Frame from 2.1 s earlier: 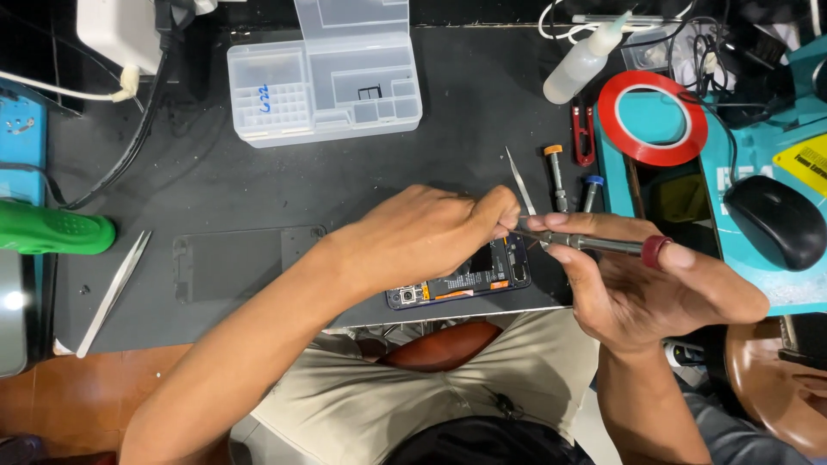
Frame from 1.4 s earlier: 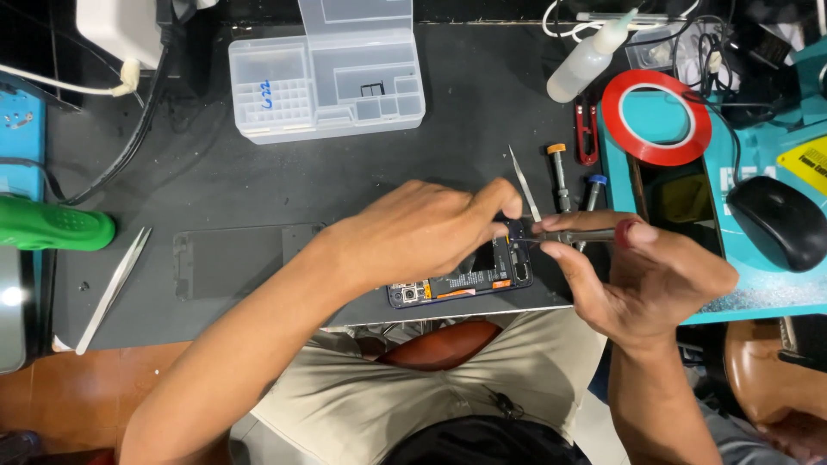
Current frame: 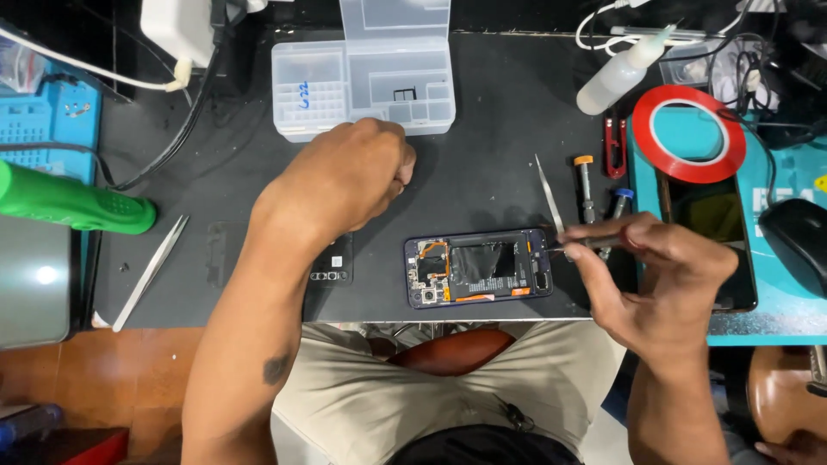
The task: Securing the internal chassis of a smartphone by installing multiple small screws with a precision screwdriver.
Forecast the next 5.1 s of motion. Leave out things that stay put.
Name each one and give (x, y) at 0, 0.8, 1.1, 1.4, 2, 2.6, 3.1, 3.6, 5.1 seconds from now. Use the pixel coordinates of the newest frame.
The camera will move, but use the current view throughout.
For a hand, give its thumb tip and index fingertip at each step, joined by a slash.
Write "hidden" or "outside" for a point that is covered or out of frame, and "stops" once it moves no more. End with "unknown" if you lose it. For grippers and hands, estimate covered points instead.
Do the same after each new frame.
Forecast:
precision screwdriver with red cap: (594, 242) (597, 237) (592, 241) (595, 240) (641, 265) (628, 270) (613, 266) (612, 291) (586, 281)
left hand: (371, 184)/(387, 187) (419, 186)/(412, 172) (465, 176)/(452, 174) (494, 186)/(471, 184) (530, 236)/(516, 231) (526, 242)/(523, 230) (525, 260)/(532, 238) (506, 210)/(509, 178) (467, 299)/(468, 224)
right hand: (567, 247)/(636, 243) (572, 250)/(649, 229) (578, 252)/(640, 237) (576, 252)/(631, 234) (610, 267)/(733, 290) (596, 271)/(709, 299) (674, 277)/(591, 250) (583, 300)/(658, 286) (583, 297)/(618, 271)

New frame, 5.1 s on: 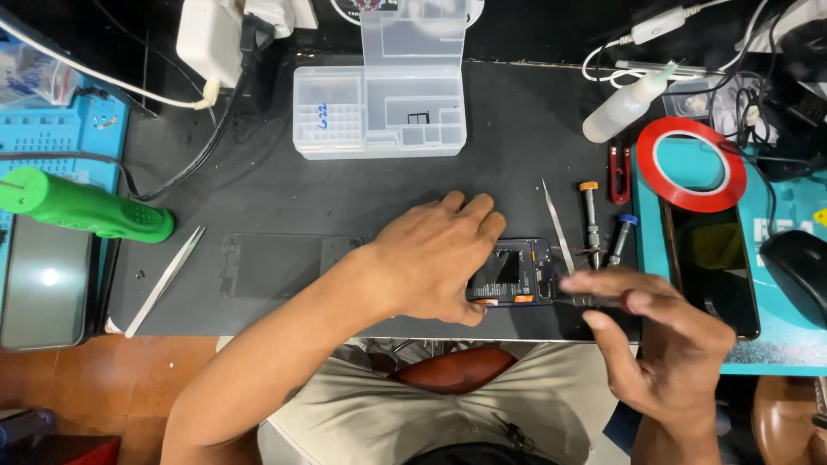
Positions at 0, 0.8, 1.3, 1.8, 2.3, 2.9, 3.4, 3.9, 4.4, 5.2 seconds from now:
precision screwdriver with red cap: (594, 301) (580, 290) (505, 99) (472, 67) (475, 66) (480, 68) (490, 63) (491, 69) (483, 183) (476, 195)
left hand: (475, 315)/(478, 241) (505, 315)/(477, 239) (430, 132)/(417, 119) (398, 98)/(393, 99) (396, 105)/(393, 101) (433, 103)/(436, 96) (433, 102)/(443, 105) (432, 116)/(434, 115) (412, 179)/(421, 185) (419, 202)/(421, 201)
right hand: (591, 316)/(627, 292) (571, 310)/(605, 273) (493, 107)/(545, 76) (460, 78)/(502, 39) (467, 71)/(513, 36) (469, 74)/(517, 41) (474, 75)/(527, 38) (473, 78)/(533, 44) (471, 185)/(537, 173) (464, 193)/(526, 185)

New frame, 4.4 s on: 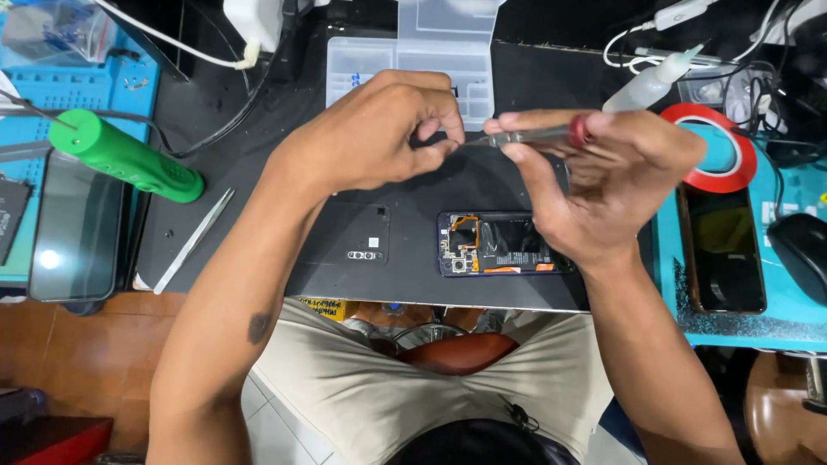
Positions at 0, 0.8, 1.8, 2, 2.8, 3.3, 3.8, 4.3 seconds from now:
precision screwdriver with red cap: (527, 134) (517, 149) (459, 202) (461, 202) (473, 218) (467, 211) (465, 214) (545, 93)
left hand: (441, 145)/(451, 152) (447, 169)/(449, 168) (416, 181)/(432, 184) (418, 165)/(423, 167) (460, 68)/(478, 78) (458, 78)/(473, 90) (453, 72)/(470, 91) (412, 64)/(418, 62)
right hand: (511, 141)/(586, 119) (502, 152)/(573, 133) (463, 218)/(474, 186) (446, 230)/(478, 188) (453, 224)/(481, 205) (447, 223)/(482, 206) (456, 227)/(477, 208) (523, 106)/(615, 59)

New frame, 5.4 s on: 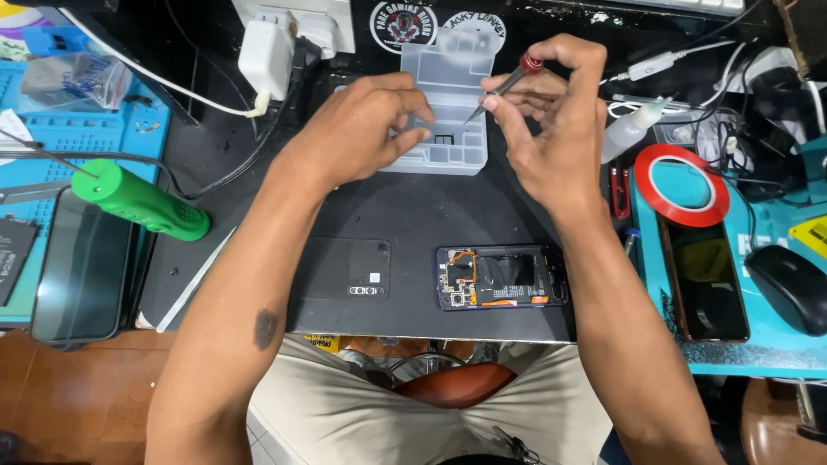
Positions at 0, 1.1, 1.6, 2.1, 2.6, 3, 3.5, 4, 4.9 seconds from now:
precision screwdriver with red cap: (501, 88) (500, 91) (499, 99) (501, 103) (495, 112) (489, 117) (493, 118) (490, 122) (519, 109)
left hand: (423, 137)/(424, 124) (426, 142)/(425, 128) (449, 152)/(448, 126) (456, 146)/(451, 146) (453, 148)/(453, 146) (453, 146)/(448, 146) (458, 150)/(451, 148) (458, 149)/(452, 145) (467, 142)/(462, 138)
right hand: (485, 94)/(534, 64) (487, 95)/(528, 64) (486, 98)/(541, 73) (485, 108)/(547, 81) (481, 118)/(535, 91) (475, 125)/(523, 103) (479, 129)/(531, 101) (485, 131)/(530, 110) (503, 110)/(582, 104)

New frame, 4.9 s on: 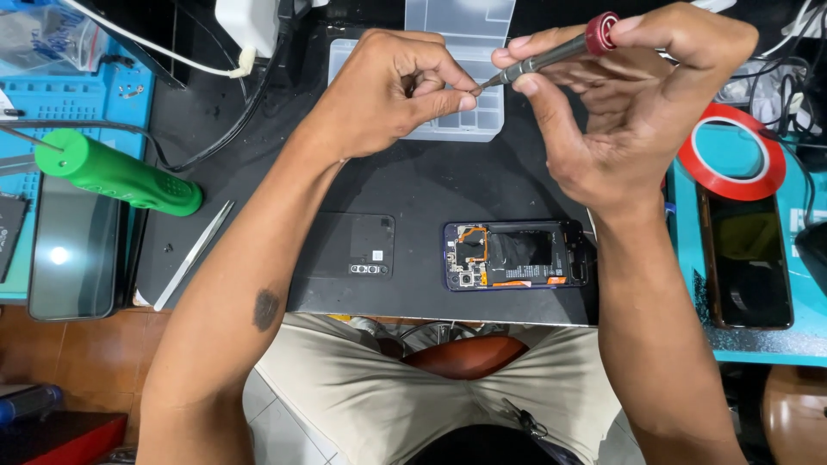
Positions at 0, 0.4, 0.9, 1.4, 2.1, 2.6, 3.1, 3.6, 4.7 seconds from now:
precision screwdriver with red cap: (543, 59) (534, 68) (529, 68) (533, 132) (502, 202) (510, 203) (501, 211) (504, 213) (500, 202)
left hand: (480, 103)/(474, 97) (481, 108)/(475, 102) (479, 106)/(476, 103) (486, 113)/(480, 106) (481, 90)/(467, 98) (465, 102)/(457, 82) (451, 74)/(484, 87) (455, 67)/(480, 90) (423, 253)/(416, 249)
right hand: (523, 61)/(626, 49) (527, 67)/(607, 60) (510, 81)/(593, 53) (518, 149)/(602, 99) (502, 223)/(526, 189) (499, 214)/(544, 195) (501, 226)/(528, 203) (498, 226)/(532, 209) (490, 216)/(526, 183)

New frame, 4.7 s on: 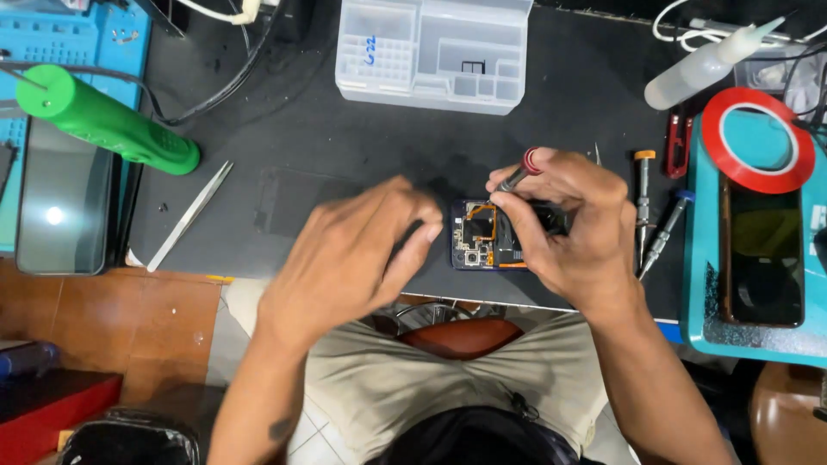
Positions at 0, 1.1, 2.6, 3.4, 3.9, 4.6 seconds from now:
precision screwdriver with red cap: (513, 180) (530, 263) (464, 241) (481, 243) (470, 259) outside
left hand: (429, 227)/(422, 223) (452, 250)/(438, 244) (418, 250)/(430, 247) (446, 141)/(450, 117) (462, 69)/(477, 56) (446, 63)/(454, 34)
right hand: (500, 194)/(543, 159) (497, 274)/(554, 257) (463, 253)/(474, 229) (448, 262)/(495, 252) (467, 270)/(487, 270) (551, 1)/outside

